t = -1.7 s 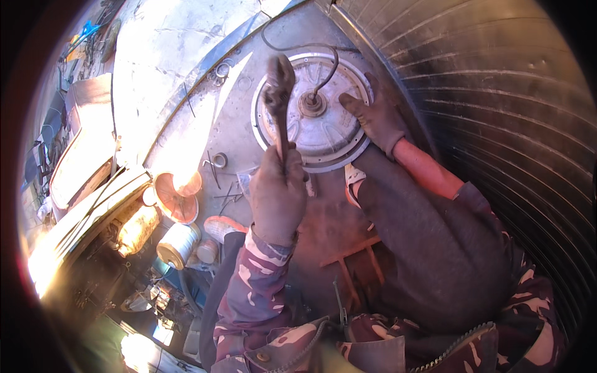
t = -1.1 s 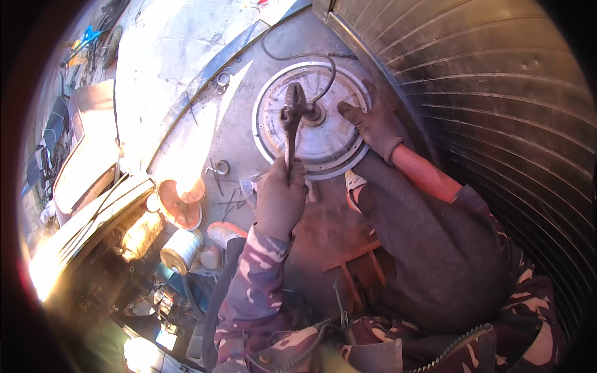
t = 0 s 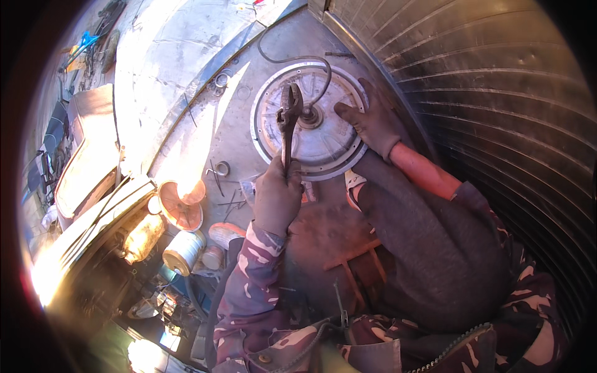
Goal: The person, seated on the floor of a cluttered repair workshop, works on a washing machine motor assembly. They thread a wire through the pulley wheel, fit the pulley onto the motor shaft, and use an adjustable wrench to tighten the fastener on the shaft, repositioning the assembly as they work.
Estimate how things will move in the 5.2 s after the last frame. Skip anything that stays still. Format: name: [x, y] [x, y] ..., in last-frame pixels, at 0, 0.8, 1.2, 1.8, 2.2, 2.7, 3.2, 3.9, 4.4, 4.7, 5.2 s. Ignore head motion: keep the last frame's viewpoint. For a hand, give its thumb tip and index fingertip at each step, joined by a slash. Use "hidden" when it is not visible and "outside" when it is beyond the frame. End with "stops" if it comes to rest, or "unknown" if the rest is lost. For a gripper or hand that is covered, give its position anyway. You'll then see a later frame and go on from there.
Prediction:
round metal motor assembly with cable: [311, 120] [310, 122] [308, 121] [309, 122] [308, 122] [309, 121] [308, 122] [308, 123] [298, 115] [297, 112] [299, 119]
adjustable wrench: [287, 140] [288, 141] [284, 139] [286, 145] [285, 145] [279, 143] [272, 144] [269, 143] [248, 145] [248, 141] [261, 145]
left hand: [294, 162]/[291, 163] [295, 162]/[292, 162] [292, 165]/[290, 165] [293, 166]/[290, 168] [292, 165]/[290, 168] [290, 166]/[287, 170] [291, 168]/[287, 170] [283, 165]/[283, 168] [266, 151]/[266, 153] [264, 148]/[262, 145] [271, 161]/[270, 160]
right hand: [332, 108]/[358, 79] [331, 110]/[358, 81] [332, 111]/[358, 81] [331, 111]/[356, 81] [330, 113]/[359, 81] [331, 112]/[360, 81] [332, 113]/[356, 83] [331, 115]/[355, 81] [311, 107]/[343, 76] [307, 105]/[341, 75] [317, 111]/[339, 75]

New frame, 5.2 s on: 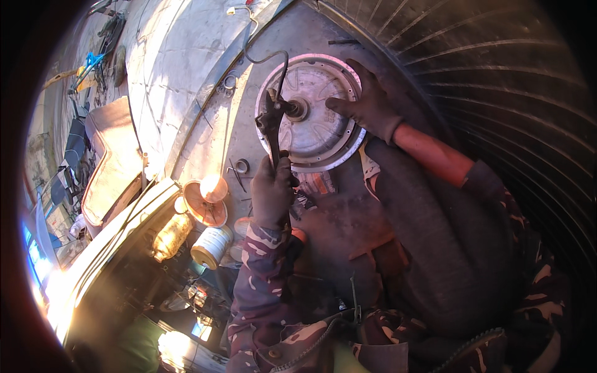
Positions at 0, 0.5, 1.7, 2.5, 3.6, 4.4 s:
round metal motor assembly with cable: [310, 113] [311, 116] [311, 116] [300, 115] [236, 106] [222, 133]
adjustable wrench: [273, 143] [266, 147] [270, 153] [262, 186] [271, 193] [218, 220]
left hand: [284, 158]/[285, 156] [286, 155]/[286, 164] [293, 163]/[295, 167] [279, 186]/[283, 188] [287, 190]/[290, 192] [204, 172]/[205, 156]
right hand: [326, 103]/[345, 63] [327, 107]/[346, 65] [329, 106]/[346, 63] [302, 102]/[324, 59] [218, 87]/[235, 84] [253, 122]/[266, 115]

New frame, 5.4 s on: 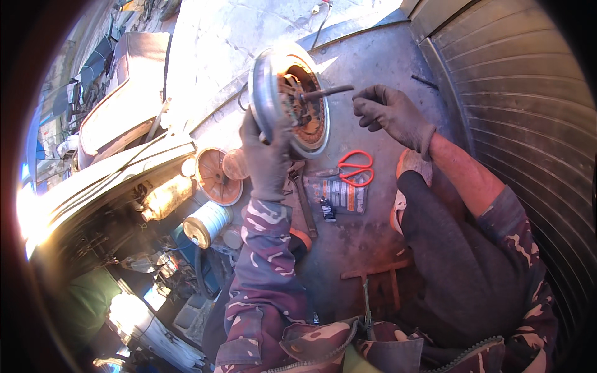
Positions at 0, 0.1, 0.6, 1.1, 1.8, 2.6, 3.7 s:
round metal motor assembly with cable: [289, 101] [306, 95] [346, 104] [363, 111] [370, 110] [370, 111] [368, 116]
adjustable wrench: [303, 198] [303, 198] [303, 198] [303, 198] [303, 198] [302, 194] [296, 183]
left hand: [289, 121]/[267, 105] [321, 127]/[284, 102] [359, 153]/[329, 111] [381, 162]/[361, 123] [390, 162]/[384, 125] [302, 192]/[286, 191] [348, 119]/[337, 108]
right hand: [354, 101]/[356, 103] [359, 88]/[358, 95] [362, 100]/[370, 99] [395, 112]/[392, 114] [377, 107]/[418, 78] [378, 100]/[417, 74] [379, 112]/[416, 81]

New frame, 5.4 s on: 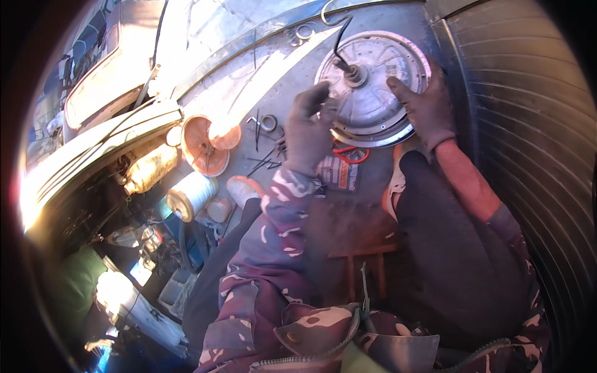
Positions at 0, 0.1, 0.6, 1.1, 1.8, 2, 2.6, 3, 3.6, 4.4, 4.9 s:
adjustable wrench: [283, 152] [283, 152] [289, 165] [289, 163] [330, 124] [330, 118] [331, 111] [333, 110] [341, 110] [348, 107] [354, 105]
left hand: [327, 101]/[322, 87] [270, 120]/[268, 114] [299, 179]/[286, 176] [293, 167]/[294, 164] [336, 144]/[332, 129] [336, 141]/[331, 125] [332, 140]/[321, 118] [339, 141]/[328, 122] [341, 136]/[333, 116] [324, 128]/[321, 115] [328, 128]/[326, 117]
right hand: [389, 81]/[427, 58] [388, 80]/[426, 57] [388, 81]/[428, 58] [387, 83]/[428, 57] [392, 85]/[428, 57] [397, 83]/[425, 57] [403, 82]/[421, 60] [404, 82]/[417, 61] [408, 86]/[420, 62] [402, 86]/[419, 60] [400, 86]/[424, 61]

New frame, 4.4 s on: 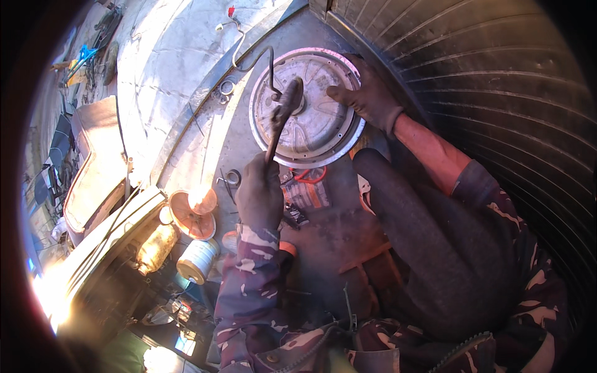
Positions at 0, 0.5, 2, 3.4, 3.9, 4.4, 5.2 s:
adjustable wrench: [274, 142] [277, 138] [278, 134] [278, 168] [257, 146] [272, 143] [272, 139]
left hand: [272, 166]/[265, 156] [274, 164]/[269, 156] [276, 160]/[269, 153] [278, 188]/[273, 181] [268, 164]/[270, 163] [276, 163]/[272, 160] [279, 161]/[275, 160]
right hand: [326, 93]/[335, 58] [323, 94]/[341, 57] [325, 97]/[340, 57] [330, 98]/[343, 61] [337, 96]/[347, 62] stops

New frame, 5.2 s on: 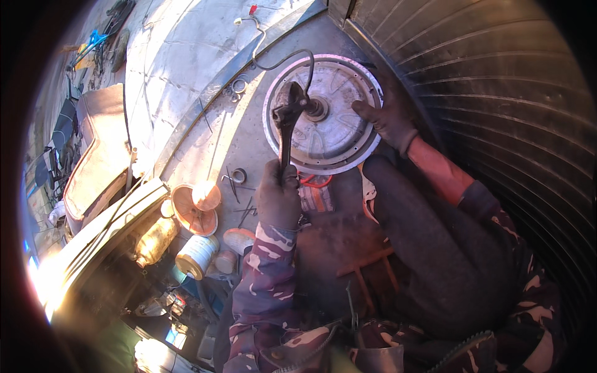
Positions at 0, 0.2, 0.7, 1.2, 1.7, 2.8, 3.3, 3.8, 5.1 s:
round metal motor assembly with cable: [323, 114] [324, 114] [323, 114] [320, 110] [317, 106] [316, 100] [296, 94] [244, 97] [247, 95]
adjustable wrench: [285, 145] [269, 145] [284, 144] [250, 192] [248, 194] [263, 202] stops
left hand: [288, 166]/[284, 164] [287, 165]/[283, 162] [289, 165]/[284, 162] [256, 193]/[259, 194] [256, 203]/[256, 201] [332, 152]/[298, 102] [310, 146]/[263, 100] [254, 137]/[218, 110] [258, 126]/[222, 99]
right hand: [351, 104]/[360, 71] [350, 105]/[360, 73] [348, 105]/[360, 70] [339, 97]/[354, 70] [331, 87]/[360, 67] [360, 87]/[340, 89] [322, 97]/[305, 98] [271, 152]/[267, 111] [315, 155]/[309, 147]

